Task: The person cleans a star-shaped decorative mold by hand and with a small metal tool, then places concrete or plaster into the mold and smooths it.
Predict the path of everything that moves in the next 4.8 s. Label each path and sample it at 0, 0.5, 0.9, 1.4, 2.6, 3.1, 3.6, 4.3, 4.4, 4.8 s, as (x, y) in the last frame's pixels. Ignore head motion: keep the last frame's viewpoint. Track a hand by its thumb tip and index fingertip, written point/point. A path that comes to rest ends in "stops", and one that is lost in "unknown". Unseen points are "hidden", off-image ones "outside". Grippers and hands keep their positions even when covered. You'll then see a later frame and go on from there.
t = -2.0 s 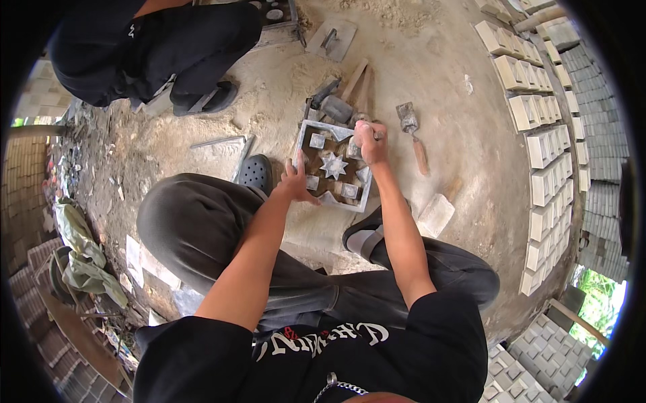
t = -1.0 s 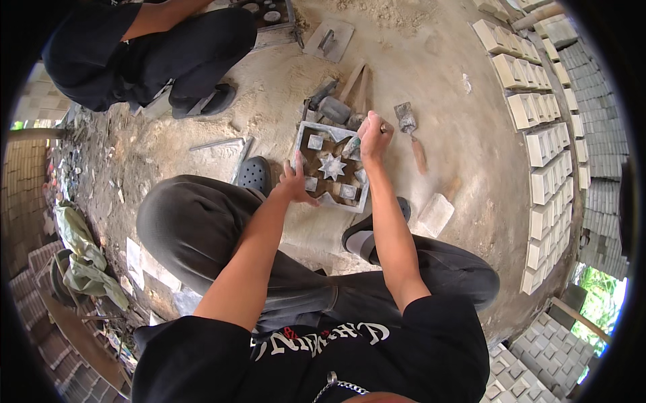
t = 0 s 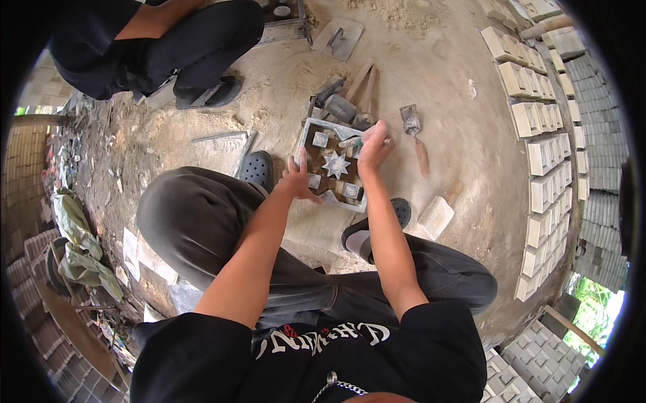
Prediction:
small metal hand tamper: (357, 141) (351, 142) (357, 138) (350, 141) (361, 133) (344, 137) (347, 132) (347, 132) (344, 141) (336, 140)
right hand: (382, 122)/(371, 138) (365, 119)/(361, 134) (368, 115)/(363, 132) (363, 117)/(360, 133) (356, 117)/(358, 135) (333, 121)/(343, 133) (344, 115)/(348, 133) (359, 111)/(353, 128) (347, 113)/(346, 130) (336, 118)/(340, 135)

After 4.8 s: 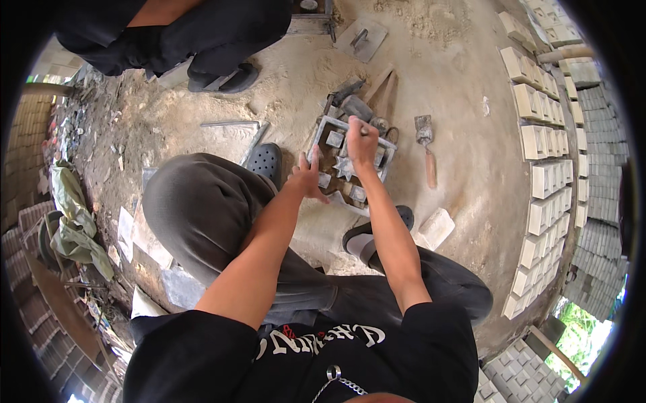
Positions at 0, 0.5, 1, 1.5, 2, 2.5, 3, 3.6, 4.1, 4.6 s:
small metal hand tamper: (352, 141) (369, 135) (360, 134) (372, 139) (355, 139) (366, 138) (368, 131) (368, 137) (364, 123) (363, 126)
right hand: (356, 119)/(357, 137) (382, 114)/(373, 131) (363, 113)/(361, 132) (370, 125)/(373, 143) (343, 132)/(352, 142) (369, 114)/(369, 132) (370, 110)/(369, 129) (369, 123)/(366, 140) (353, 107)/(357, 123) (348, 105)/(354, 118)

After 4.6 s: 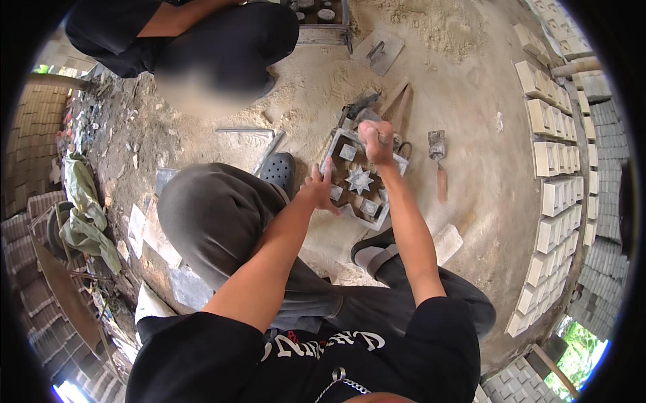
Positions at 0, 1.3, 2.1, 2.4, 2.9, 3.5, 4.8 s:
small metal hand tamper: (376, 142) (365, 130) (350, 155) (342, 153) (350, 152) (344, 145) (344, 135)
left hand: (339, 217)/(327, 160) (338, 216)/(327, 159) (340, 220)/(317, 170) stops
right hand: (362, 120)/(367, 133) (354, 121)/(359, 134) (360, 129)/(352, 146) (342, 131)/(344, 148) (343, 134)/(349, 151) (341, 128)/(346, 144) (336, 117)/(342, 135)

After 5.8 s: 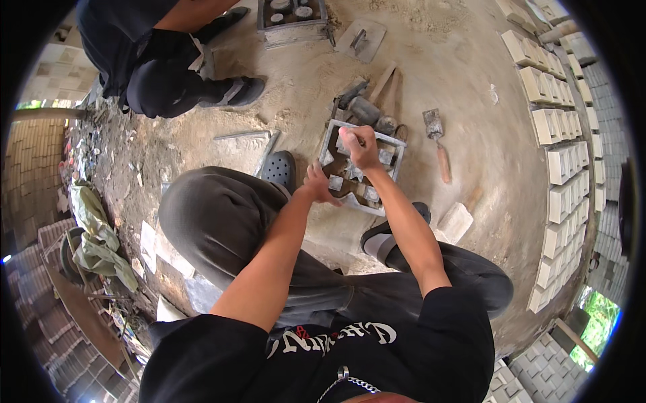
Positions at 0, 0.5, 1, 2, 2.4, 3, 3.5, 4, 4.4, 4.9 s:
small metal hand tamper: (352, 144) (350, 150) (361, 144) (358, 141) (345, 145) (349, 149) (350, 157) (353, 146) (351, 151) (347, 143)

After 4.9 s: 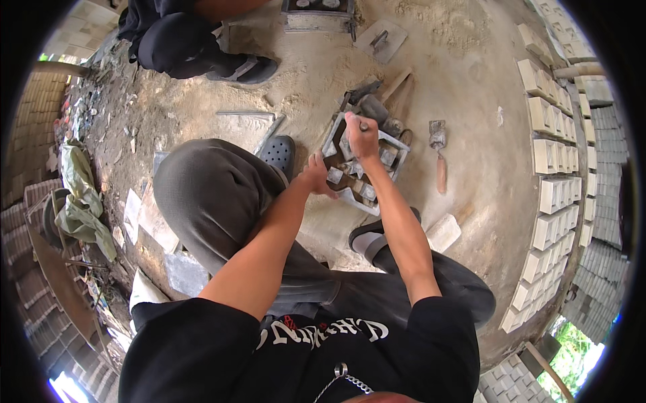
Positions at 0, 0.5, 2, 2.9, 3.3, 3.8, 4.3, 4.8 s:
small metal hand tamper: (354, 138) (354, 148) (353, 148) (352, 145) (353, 142) (352, 145) (353, 141) (350, 124)
right hand: (352, 119)/(353, 136) (346, 126)/(350, 141) (353, 123)/(356, 139) (346, 123)/(349, 138) (348, 127)/(351, 142) (349, 124)/(351, 141) (357, 117)/(354, 135) (353, 94)/(353, 117)

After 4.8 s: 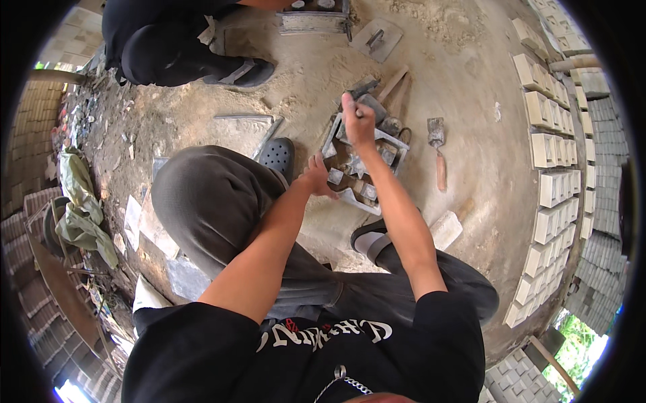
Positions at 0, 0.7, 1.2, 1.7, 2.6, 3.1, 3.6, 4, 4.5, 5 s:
small metal hand tamper: (349, 124) (349, 124) (360, 129) (362, 140) (357, 139) (356, 140) (347, 144) (352, 139) (353, 147) (362, 140)
right hand: (351, 94)/(351, 117) (348, 100)/(349, 120) (367, 108)/(371, 130) (359, 130)/(364, 143) (352, 128)/(357, 138) (346, 123)/(351, 136) (343, 119)/(343, 136) (354, 120)/(352, 135) (355, 121)/(353, 140) (372, 111)/(369, 131)

